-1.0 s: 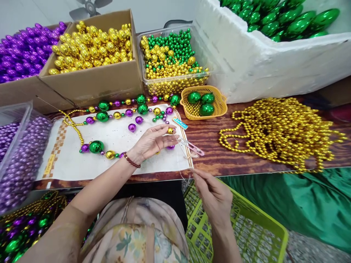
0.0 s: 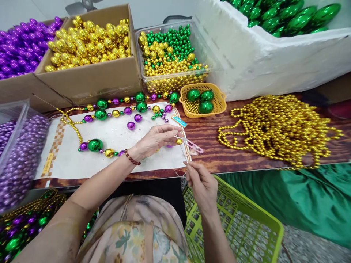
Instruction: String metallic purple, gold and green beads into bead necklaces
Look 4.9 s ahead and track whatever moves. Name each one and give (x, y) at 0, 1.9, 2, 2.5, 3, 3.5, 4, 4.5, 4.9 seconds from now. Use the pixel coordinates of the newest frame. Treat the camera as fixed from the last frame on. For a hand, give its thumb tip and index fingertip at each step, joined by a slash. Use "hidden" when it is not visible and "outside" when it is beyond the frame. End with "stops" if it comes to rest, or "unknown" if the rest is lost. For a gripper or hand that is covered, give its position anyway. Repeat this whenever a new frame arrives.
long beading needle with thread: (184, 152) outside outside outside (246, 160) (229, 140) (207, 151) (186, 160) (180, 158)
small gold bead: (179, 141) (180, 153) stops
large green bead: (206, 107) (206, 107) (206, 107) (210, 104) (184, 104) (151, 144) (169, 146) (174, 135) (170, 129)
left hand: (179, 131)/(182, 130) (183, 143)/(183, 148) (188, 139)/(188, 142) (221, 108)/(208, 102) (187, 102)/(188, 94) (145, 137)/(152, 137) (168, 144)/(171, 138) (173, 130)/(175, 123) (164, 119)/(172, 124)
right hand: (189, 166)/(183, 163) outside outside (286, 197)/(284, 191) (228, 176)/(229, 170) (211, 168)/(214, 162) (199, 174)/(199, 170) (195, 183)/(191, 176) (189, 183)/(183, 178)

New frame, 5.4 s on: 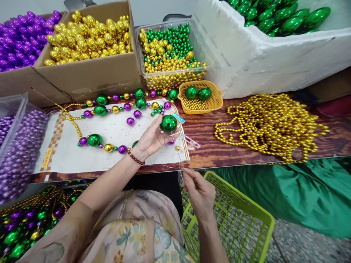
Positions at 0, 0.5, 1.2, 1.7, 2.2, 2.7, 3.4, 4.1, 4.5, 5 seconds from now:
long beading needle with thread: (178, 152) (177, 152) (185, 153) (192, 128) (190, 128) (184, 132) (186, 133) (205, 123) (215, 109) (248, 103)
large green bead: (169, 123) (168, 124) (182, 139) (195, 146) (193, 144) (192, 147) (194, 149) (194, 127) (193, 129) (191, 133)
small purple bead: (165, 117) (165, 117) (165, 117) (165, 117) (169, 112) (175, 114) (179, 117) hidden hidden hidden
left hand: (163, 115)/(169, 117) (163, 116)/(167, 118) (181, 136)/(180, 129) (197, 145)/(197, 138) (165, 116)/(168, 119) (176, 112)/(181, 111) (180, 114)/(184, 110) (203, 110)/(202, 115) (208, 117)/(207, 123) (209, 123)/(202, 130)
right hand: (184, 173)/(180, 169) (184, 174)/(179, 169) (186, 162)/(182, 158) (195, 155)/(195, 157) (195, 153)/(194, 157) (198, 157)/(197, 161) (200, 159)/(200, 163) (209, 126)/(208, 125) (213, 105)/(215, 106) (223, 107)/(223, 113)

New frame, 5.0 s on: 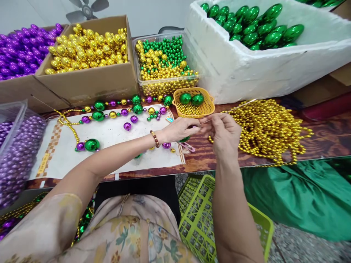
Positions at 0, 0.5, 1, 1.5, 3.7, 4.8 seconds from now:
long beading needle with thread: (233, 110) (292, 115) outside hidden (210, 130) (165, 136)
large green bead: (184, 137) (172, 132) (170, 133) (165, 139) stops
left hand: (200, 127)/(195, 134) (178, 121)/(176, 125) (172, 127)/(175, 128) (163, 128)/(163, 130) (158, 61)/(160, 54) (151, 112)/(153, 111)
right hand: (212, 113)/(212, 118) (293, 105)/(284, 113) (312, 69)/(306, 87) unknown

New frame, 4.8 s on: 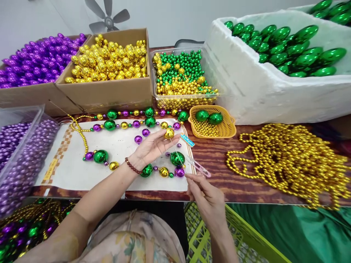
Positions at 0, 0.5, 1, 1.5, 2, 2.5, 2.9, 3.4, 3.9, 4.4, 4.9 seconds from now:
long beading needle with thread: (180, 159) (179, 158) (180, 158) (204, 147) (187, 152) (181, 152) (181, 152) (190, 147) (204, 134) (202, 145) (191, 144)
medium gold bead: (169, 134) (170, 134) (172, 136) (205, 162) (191, 164) (190, 165) (189, 165) (196, 164) (205, 155) (206, 164) (196, 161)
small green bead: hidden hidden hidden hidden (168, 133) (169, 134) (171, 135) (193, 153) (205, 145) (204, 154) (193, 150)
medium purple bead: (138, 140) (138, 140) (138, 140) (138, 140) (138, 140) (138, 140) (138, 140) (138, 140) (138, 140) (138, 140) (145, 136)
left hand: (166, 131)/(169, 131) (167, 132)/(171, 130) (172, 135)/(175, 130) (168, 139)/(170, 138) (169, 132)/(170, 131) (170, 131)/(172, 130) (172, 133)/(174, 131) (189, 152)/(192, 147) (159, 114)/(161, 115) (150, 124)/(150, 125) (148, 138)/(150, 133)
right hand: (189, 180)/(183, 177) (189, 182)/(182, 178) (188, 180)/(182, 177) (204, 173)/(201, 174) (194, 175)/(190, 173) (197, 176)/(191, 174) (195, 177)/(190, 175) (199, 173)/(197, 174) (206, 168)/(203, 167) (205, 170)/(204, 171) (198, 169)/(197, 169)

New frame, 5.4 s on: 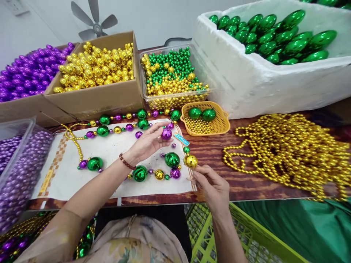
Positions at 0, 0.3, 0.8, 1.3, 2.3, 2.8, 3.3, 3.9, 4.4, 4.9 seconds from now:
long beading needle with thread: (184, 145) (174, 146) (174, 146) (180, 144) (192, 147) (199, 128) (196, 126) (181, 129) (181, 131) (187, 136)
medium gold bead: (191, 161) (185, 166) (185, 165) (188, 160) (194, 160) (199, 156) (199, 154) (192, 156) (193, 158) (188, 148)
small green bead: (186, 150) (179, 155) (179, 153) (182, 149) (192, 151) (199, 148) (198, 144) (188, 147) (188, 147) (186, 138)
medium purple bead: (166, 134) (165, 127) (166, 128) (175, 132) (192, 142) (199, 139) (197, 135) (183, 137) (185, 138) (186, 128)
small gold bead: hidden hidden hidden hidden hidden hidden (175, 80) (179, 118) (181, 120) (186, 119)
left hand: (167, 128)/(170, 126) (161, 120)/(166, 124) (164, 120)/(166, 126) (175, 129)/(175, 129) (193, 141)/(193, 139) (165, 84)/(168, 87) (174, 86)/(177, 84) (179, 116)/(180, 115) (181, 118)/(182, 115) (187, 116)/(191, 117)
right hand: (193, 171)/(192, 172) (190, 175)/(187, 176) (190, 175)/(187, 175) (192, 168)/(187, 170) (193, 165)/(193, 168) (200, 159)/(197, 163) (202, 158)/(198, 164) (198, 162)/(196, 170) (198, 164)/(196, 170) (190, 154)/(190, 159)

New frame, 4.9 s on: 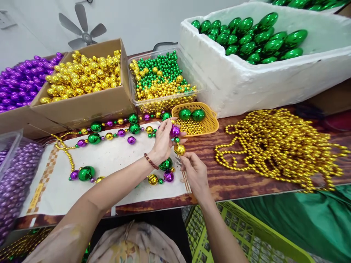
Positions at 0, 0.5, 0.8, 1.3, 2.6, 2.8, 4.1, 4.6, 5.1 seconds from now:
long beading needle with thread: (177, 139) (207, 130) (220, 132) (232, 135) hidden hidden outside (47, 106) (63, 118)
medium gold bead: (180, 150) (178, 153) (177, 153) (174, 148) (156, 152) stops
small green bead: (177, 140) hidden hidden hidden hidden hidden (129, 176) stops
medium purple bead: (175, 131) (195, 142) (194, 146) (194, 144) (149, 145) (146, 147) (122, 178) stops
small gold bead: (173, 122) hidden hidden hidden hidden hidden (121, 173) stops
left hand: (174, 119)/(179, 119) (208, 132)/(206, 139) (208, 139)/(208, 144) (211, 141)/(205, 145) (152, 137)/(155, 136) (147, 140)/(149, 139) (116, 151)/(118, 144) (59, 162)/(65, 156) (71, 151)/(86, 157)
right hand: (181, 156)/(181, 161) (209, 132)/(208, 132) (226, 126)/(225, 131) (232, 129)/(228, 134) unknown

